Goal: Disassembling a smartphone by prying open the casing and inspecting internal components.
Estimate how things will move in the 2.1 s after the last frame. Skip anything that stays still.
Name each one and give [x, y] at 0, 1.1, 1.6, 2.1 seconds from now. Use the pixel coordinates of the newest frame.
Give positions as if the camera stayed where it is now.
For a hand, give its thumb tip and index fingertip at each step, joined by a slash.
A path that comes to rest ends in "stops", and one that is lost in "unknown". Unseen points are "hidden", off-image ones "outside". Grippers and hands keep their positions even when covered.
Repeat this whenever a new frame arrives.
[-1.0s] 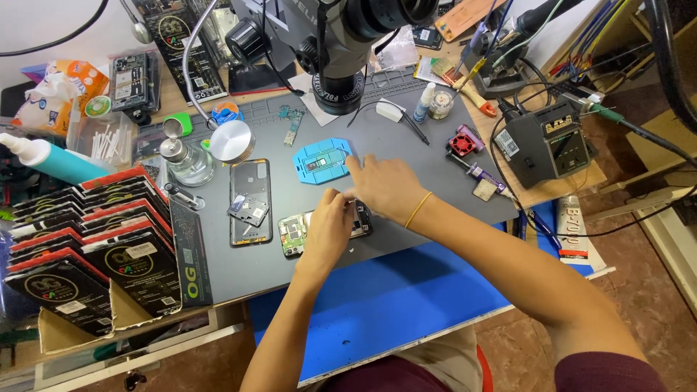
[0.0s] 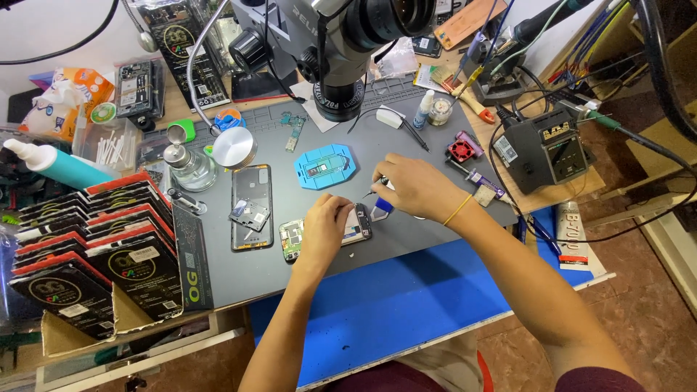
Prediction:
small precision screwdriver: [381, 184] hidden [351, 182] [372, 187]
right hand: [376, 186]/[380, 184] [360, 195]/[368, 193] [367, 198]/[363, 183] [366, 192]/[372, 191]

